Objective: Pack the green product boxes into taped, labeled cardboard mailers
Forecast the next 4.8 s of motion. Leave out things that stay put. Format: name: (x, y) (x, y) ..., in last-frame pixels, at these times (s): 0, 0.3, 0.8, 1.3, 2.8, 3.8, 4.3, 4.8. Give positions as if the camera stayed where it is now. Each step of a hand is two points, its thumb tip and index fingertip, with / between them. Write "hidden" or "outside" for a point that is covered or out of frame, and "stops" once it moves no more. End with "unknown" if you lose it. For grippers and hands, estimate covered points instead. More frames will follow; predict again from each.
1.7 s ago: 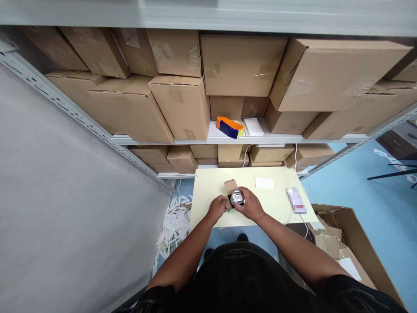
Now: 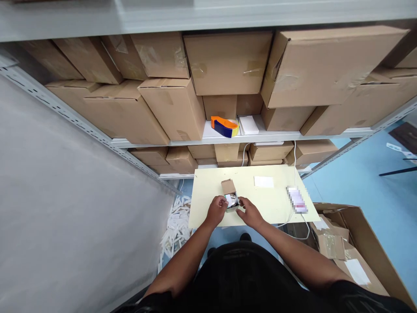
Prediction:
green product box: (231, 199) (230, 198) (231, 201) (231, 201) (207, 174) stops
orange and blue tape dispenser: (224, 127) (224, 127) (224, 127) (224, 127) (224, 127) (246, 184) (253, 198) (253, 198)
left hand: (227, 202)/(226, 202) (228, 202)/(225, 187) (227, 206)/(229, 202) (228, 208)/(230, 206) (204, 181)/(200, 170) (197, 206)/(200, 204) (221, 218)/(223, 214) (221, 240)/(222, 234)
right hand: (239, 210)/(237, 199) (234, 209)/(236, 192) (233, 209)/(234, 190) (234, 203)/(234, 191) (208, 177)/(209, 168) (246, 193)/(250, 192) (259, 208)/(258, 203) (252, 204)/(251, 201)

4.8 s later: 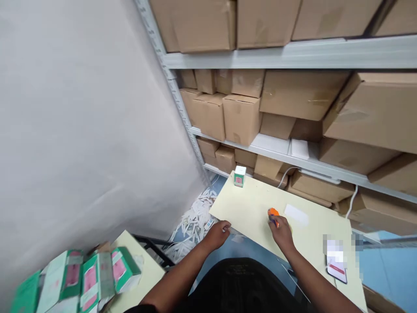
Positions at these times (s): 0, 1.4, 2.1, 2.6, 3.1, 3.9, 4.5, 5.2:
orange and blue tape dispenser: (274, 217) hidden hidden hidden hidden (279, 224) stops
brown cardboard mailer: hidden hidden hidden hidden hidden outside (200, 243) (243, 209)
left hand: (229, 231)/(232, 228) outside unknown
right hand: (270, 221)/(270, 219) outside outside outside unknown

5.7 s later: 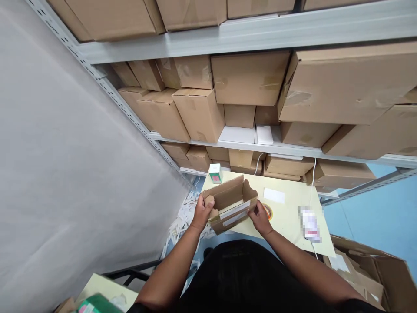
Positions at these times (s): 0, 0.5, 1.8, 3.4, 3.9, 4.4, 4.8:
left hand: (213, 200)/(210, 191) (215, 193)/(216, 186) (214, 193)/(215, 195) (211, 203)/(217, 200) (213, 201)/(219, 197) (213, 200)/(219, 195) (218, 203)/(222, 202)
right hand: (249, 209)/(249, 199) (247, 201)/(248, 202) (244, 210)/(251, 204) (248, 209)/(243, 207) (248, 197)/(245, 201) (249, 209)/(249, 208) (257, 214)/(259, 214)

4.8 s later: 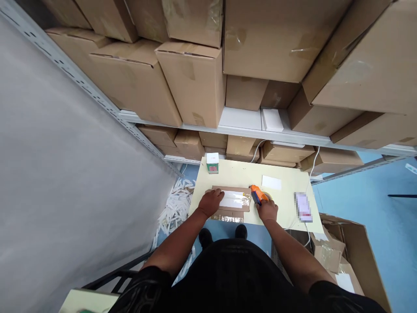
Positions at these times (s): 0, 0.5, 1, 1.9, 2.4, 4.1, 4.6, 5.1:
orange and blue tape dispenser: (259, 196) (246, 194) (226, 196) (235, 197) (232, 198) (264, 205) (269, 199) (272, 201)
brown cardboard mailer: (231, 202) (229, 205) (223, 211) (224, 207) (224, 208) (232, 202) (233, 196) (235, 189)
left hand: (219, 198)/(223, 195) (220, 192)/(222, 193) (212, 190)/(215, 193) (203, 189)/(206, 190) (211, 198)/(214, 189) (218, 201)/(217, 187) unknown
right hand: (258, 203)/(259, 203) (250, 192)/(255, 201) (227, 193)/(238, 200) (234, 194)/(240, 200) (233, 194)/(238, 198) (269, 201)/(270, 210) (265, 202)/(264, 201) (257, 201)/(251, 197)

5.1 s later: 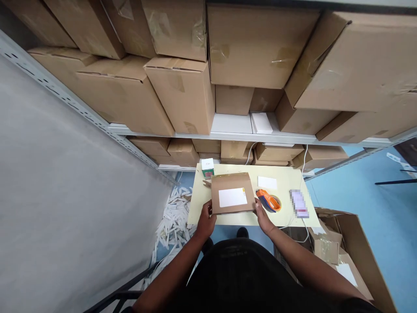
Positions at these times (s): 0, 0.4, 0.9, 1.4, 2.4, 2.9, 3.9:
brown cardboard mailer: (233, 193) (232, 200) (231, 204) (229, 209) (221, 250) outside outside
left hand: (214, 214)/(213, 201) (212, 196)/(215, 196) unknown
right hand: (255, 203)/(249, 199) (252, 192)/(247, 199) (253, 207)/(251, 207) (245, 218)/(246, 204) (236, 231)/(233, 223) outside outside

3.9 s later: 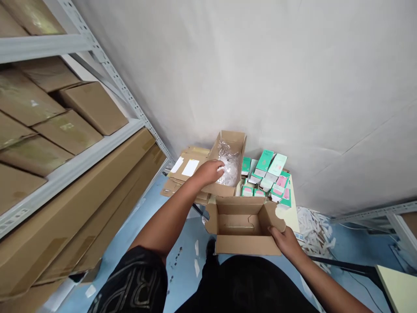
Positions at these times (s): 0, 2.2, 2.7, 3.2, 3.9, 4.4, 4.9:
brown cardboard mailer: (244, 225) (335, 280) outside outside hidden hidden hidden
clear plastic cushioning: (226, 170) (287, 259) outside outside outside stops
left hand: (223, 172)/(225, 168) (271, 223)/(277, 226) outside outside outside outside outside
right hand: (270, 228)/(268, 230) outside outside outside outside outside outside

